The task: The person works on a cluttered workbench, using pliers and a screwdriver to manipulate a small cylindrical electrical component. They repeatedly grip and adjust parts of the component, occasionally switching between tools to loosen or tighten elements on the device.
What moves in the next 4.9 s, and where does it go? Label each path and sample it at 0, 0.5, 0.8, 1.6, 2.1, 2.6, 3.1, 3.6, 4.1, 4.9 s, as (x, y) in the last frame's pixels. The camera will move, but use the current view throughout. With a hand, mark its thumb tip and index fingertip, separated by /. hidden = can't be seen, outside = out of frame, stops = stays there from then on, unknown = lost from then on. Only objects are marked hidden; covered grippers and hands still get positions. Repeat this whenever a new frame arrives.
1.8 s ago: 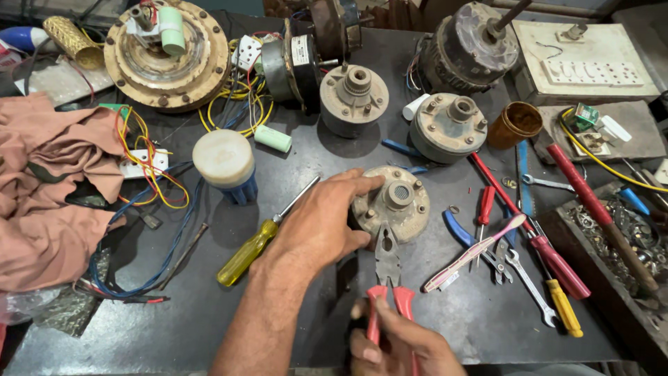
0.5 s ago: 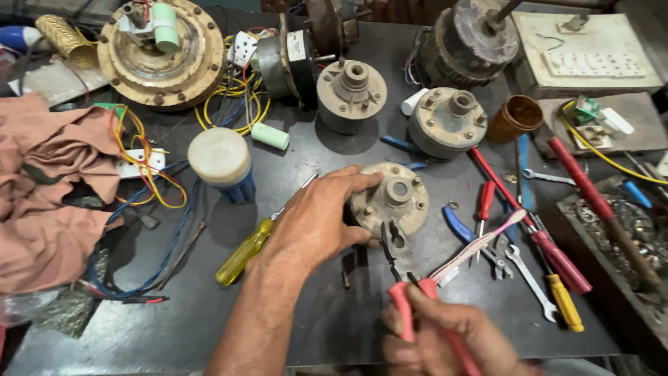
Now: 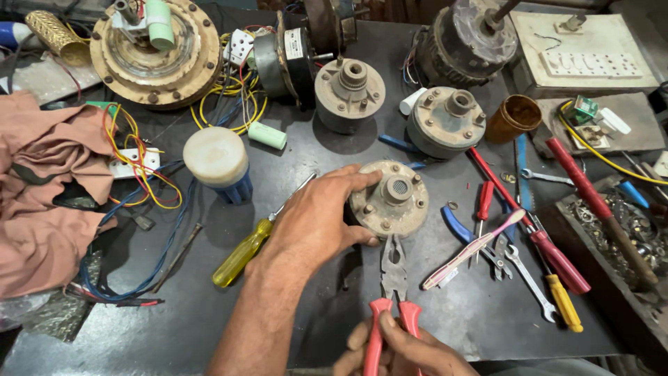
red-handled pliers: (395, 303) (386, 286) (378, 283) (390, 288) (372, 283) (389, 300) (472, 300) (493, 247) (472, 244) (470, 249)
left hand: (368, 244)/(376, 169) (363, 238)/(378, 168) (361, 236)/(376, 168) (362, 241)/(374, 175) (359, 237)/(372, 175) (360, 240)/(377, 176) (395, 249)/(390, 149) (407, 232)/(384, 160) stops
right hand: (389, 316)/(352, 335) (390, 291)/(337, 309) (380, 282)/(348, 288) (388, 287)/(364, 300) (374, 273)/(337, 308) (375, 331)/(363, 330) (472, 332)/(474, 312) (512, 290)/(509, 236) (480, 279)/(509, 219) (475, 281)/(497, 229)

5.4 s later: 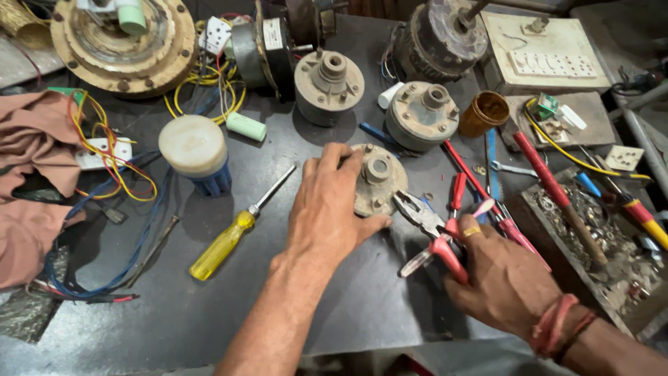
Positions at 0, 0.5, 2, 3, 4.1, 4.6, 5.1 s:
red-handled pliers: (446, 238) (453, 226) (452, 228) (457, 214) (424, 271) (401, 268) (391, 259)
left hand: (383, 225)/(361, 156) (381, 230)/(365, 154) (380, 224)/(364, 151) (380, 229)/(370, 153) (374, 223)/(368, 149) (366, 207)/(369, 147) (361, 200)/(371, 147)
right hand: (450, 278)/(461, 223) (466, 265)/(463, 204) (452, 275)/(449, 214) (476, 254)/(462, 194) (436, 279)/(407, 286) (416, 265)/(393, 291) (405, 254)/(369, 278)

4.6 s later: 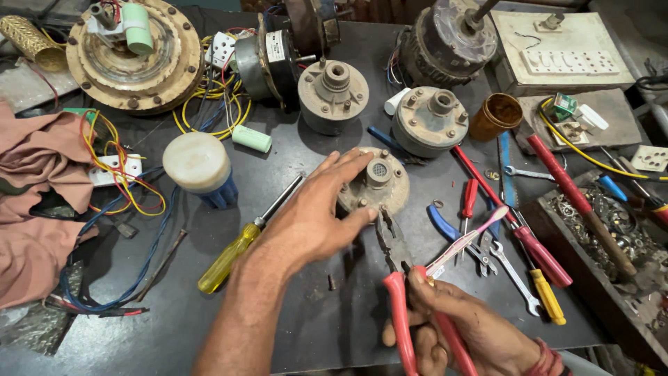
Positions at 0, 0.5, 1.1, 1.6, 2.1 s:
red-handled pliers: (406, 277) (394, 268) (393, 276) (384, 268) (379, 267)
left hand: (367, 216)/(368, 154) (361, 208)/(369, 155) stops
right hand: (420, 273)/(398, 300) (408, 262)/(373, 288) (389, 277)/(364, 304) (392, 268)/(353, 290) (382, 260)/(345, 292)

